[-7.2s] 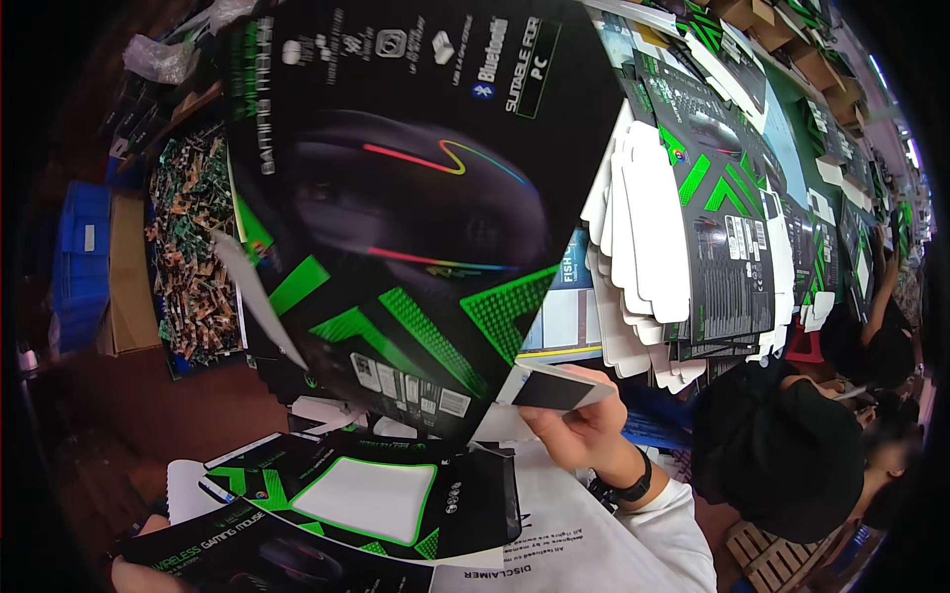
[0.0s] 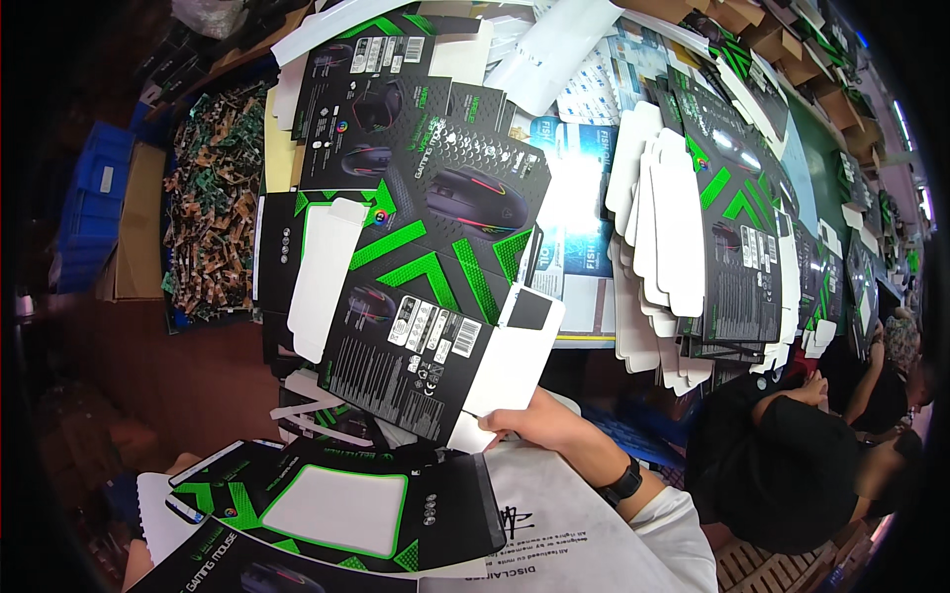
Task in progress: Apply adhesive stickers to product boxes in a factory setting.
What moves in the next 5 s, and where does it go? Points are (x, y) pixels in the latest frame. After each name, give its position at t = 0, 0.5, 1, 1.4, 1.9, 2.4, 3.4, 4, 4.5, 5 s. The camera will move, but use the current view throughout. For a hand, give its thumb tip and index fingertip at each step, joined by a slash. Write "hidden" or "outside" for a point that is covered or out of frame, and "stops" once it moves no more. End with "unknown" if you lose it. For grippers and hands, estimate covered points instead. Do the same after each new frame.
flat black-green mouse box: (438, 274) (439, 277) (434, 250) (452, 185) stops
flat mouse box with window: hidden hidden hidden (262, 415) (592, 195) (903, 260) (889, 243) (886, 290) hidden hidden
white and blue 3M sticker sheet: hidden hidden hidden (64, 368) (286, 42) (370, 98) hidden hidden (438, 248) (550, 320)
right hand: (485, 419)/(469, 394) (503, 393)/(491, 384) (525, 395)/(523, 410) (575, 328)/(578, 310) (581, 382)/(569, 347) (878, 356)/(882, 338) (868, 299)/(874, 295) (877, 337)/(881, 332) (803, 331)/(812, 319) (560, 349)/(590, 322)

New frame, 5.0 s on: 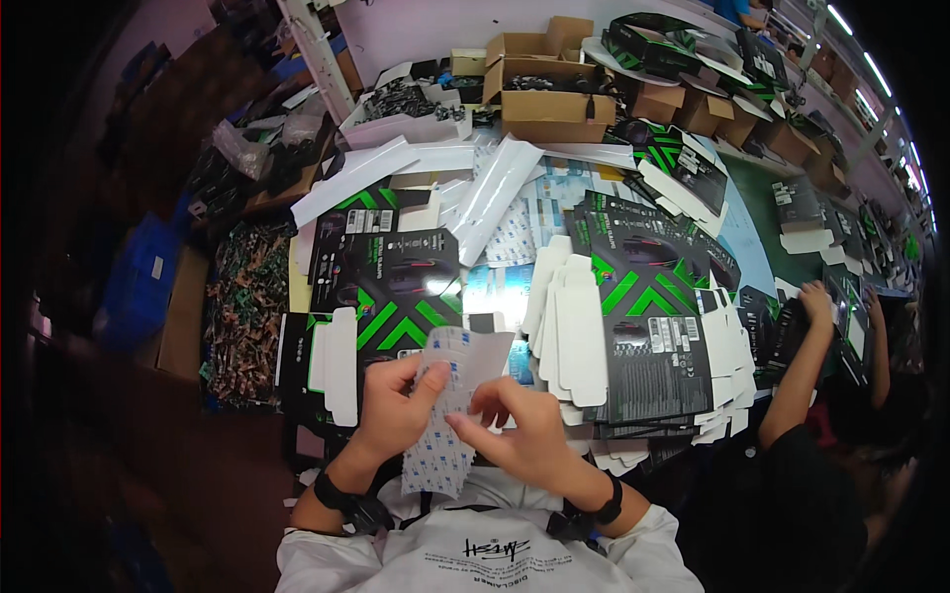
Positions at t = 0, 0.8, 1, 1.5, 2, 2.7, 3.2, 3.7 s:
flat black-green mouse box: (408, 319) (408, 319) (408, 319) (408, 319) (408, 319) (407, 323) (681, 312) (692, 315)
white and blue 3M sticker sheet: (450, 408) (398, 451) (386, 442) (394, 436) (381, 437) (330, 424) (301, 417) (311, 407)
flat mouse box with window: (300, 368) (300, 368) (300, 368) (300, 368) (300, 368) (300, 368) (300, 368) (383, 378)
left hand: (443, 366)/(450, 367) (384, 412)/(399, 425) (371, 397)/(386, 416) (379, 374)/(397, 396) (361, 367)/(382, 376) (300, 376)/(322, 368) (270, 372)/(283, 379) (298, 361)/(306, 353)
right hand: (458, 426)/(479, 409) (394, 439)/(413, 438) (391, 434)/(402, 430) (402, 429)/(401, 417) (417, 426)/(407, 414) (451, 397)/(485, 349) (708, 373)/(756, 349) (447, 410)/(486, 367)

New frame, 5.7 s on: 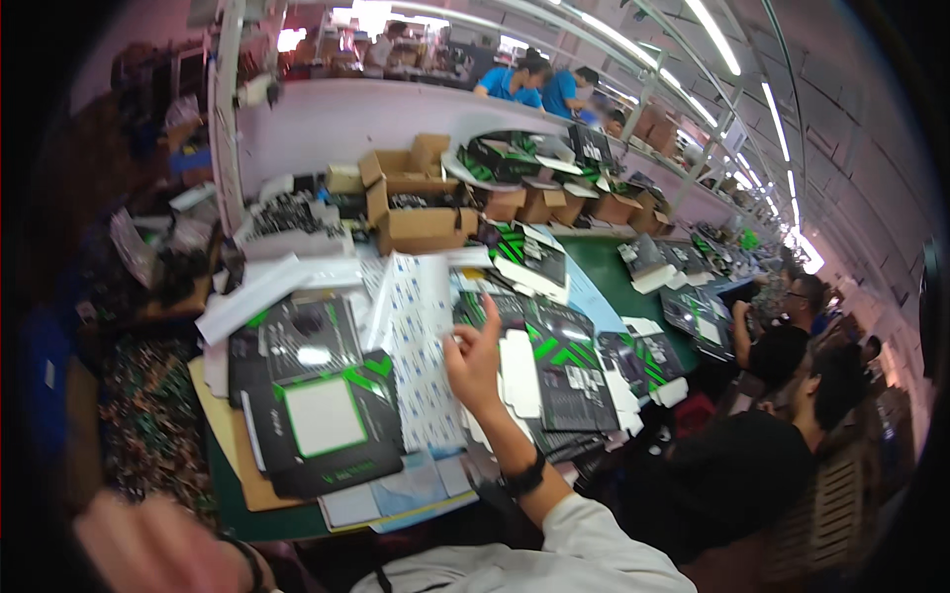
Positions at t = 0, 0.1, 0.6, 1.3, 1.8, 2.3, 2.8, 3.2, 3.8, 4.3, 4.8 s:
white and blue 3M sticker sheet: (425, 353) (418, 366) (445, 394) (350, 481) (298, 469) (306, 465) (308, 468) (306, 465) (312, 442) (333, 467) (322, 464)
right hand: (439, 346)/(473, 303) (445, 344)/(470, 299) (471, 377)/(501, 327) (398, 490)/(417, 432) (408, 456)/(417, 453) (406, 462)/(420, 462) (404, 458)/(419, 459) (431, 445)/(446, 443) (323, 464)/(334, 444) (349, 441)/(338, 409) (424, 329)/(474, 213)

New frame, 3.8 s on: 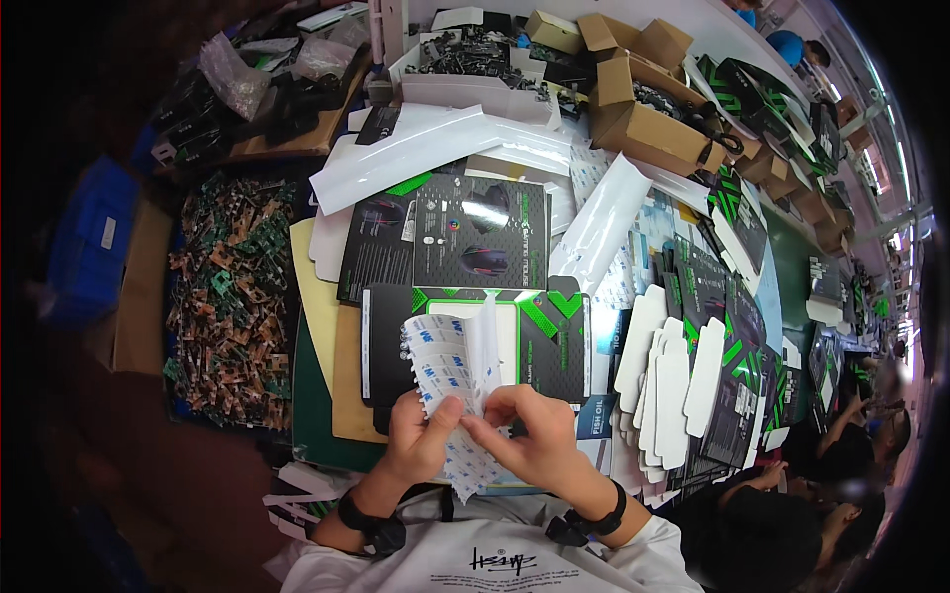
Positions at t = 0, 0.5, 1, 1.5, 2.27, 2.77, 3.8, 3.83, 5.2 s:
white and blue 3M sticker sheet: (460, 393) (470, 417) (456, 405) (495, 413) (492, 416) (448, 396) (436, 374) (435, 375) (433, 488)
small adhesive strip: hidden hidden hidden hidden (510, 430) (554, 371) (562, 290) (562, 290) hidden
left hand: (450, 398)/(472, 391) (456, 390)/(475, 393) (448, 373)/(458, 371) (493, 394)/(504, 399) (490, 394)/(504, 400) (426, 360)/(442, 362) (413, 357)/(418, 365) (411, 358)/(417, 364) (420, 449)/(445, 452)
right hand: (467, 427)/(491, 408) (519, 419)/(525, 381) (772, 457)/(867, 296) (509, 421)/(533, 411) (517, 437)/(529, 427) (561, 370)/(573, 367) (561, 293)/(579, 295) (563, 294)/(582, 295) (459, 507)/(445, 496)

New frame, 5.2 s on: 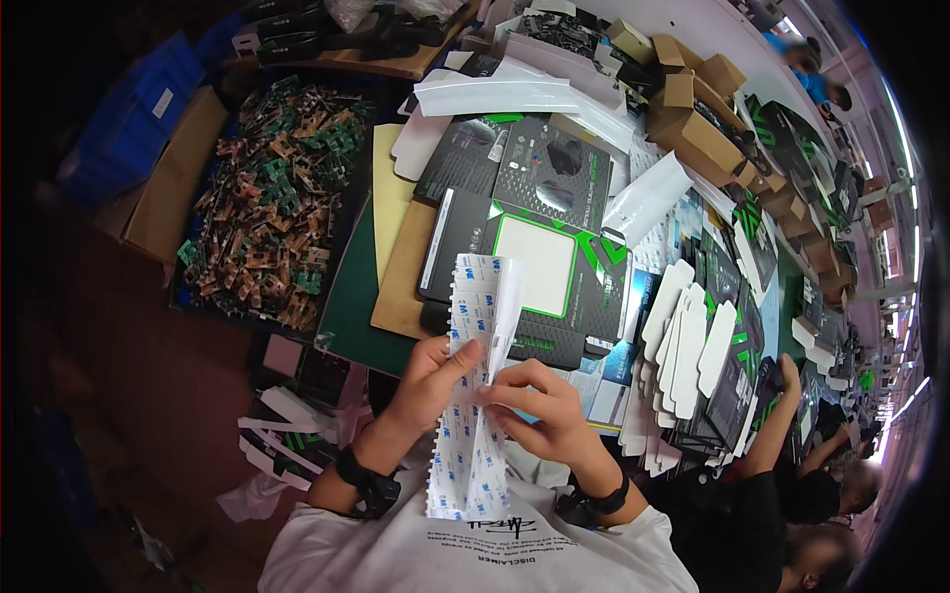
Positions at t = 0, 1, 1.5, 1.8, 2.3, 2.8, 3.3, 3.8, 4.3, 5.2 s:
white and blue 3M sticker sheet: (475, 385) (470, 396) (374, 380) (380, 363) (381, 361) (382, 365) (392, 347) (491, 350) (520, 372) (488, 309)
flat mouse box with window: (531, 274) (531, 274) (531, 274) (531, 274) (531, 274) (535, 273) (644, 202) (518, 248) stops
left hand: (472, 341)/(492, 352) (472, 339)/(497, 347) (344, 342)/(363, 336) (350, 330)/(365, 324) (350, 331)/(364, 324) (347, 336)/(358, 326) (367, 349)/(385, 329) (477, 365)/(479, 380) (510, 350)/(525, 367) (476, 298)/(478, 309)
right hand: (496, 411)/(490, 391) (496, 409)/(498, 394) (466, 340)/(472, 331) (465, 338)/(473, 328) (461, 336)/(468, 320) (495, 361)/(508, 307) (662, 342)/(626, 327) (492, 414)/(516, 397) (533, 404)/(532, 387) (575, 303)/(584, 281)

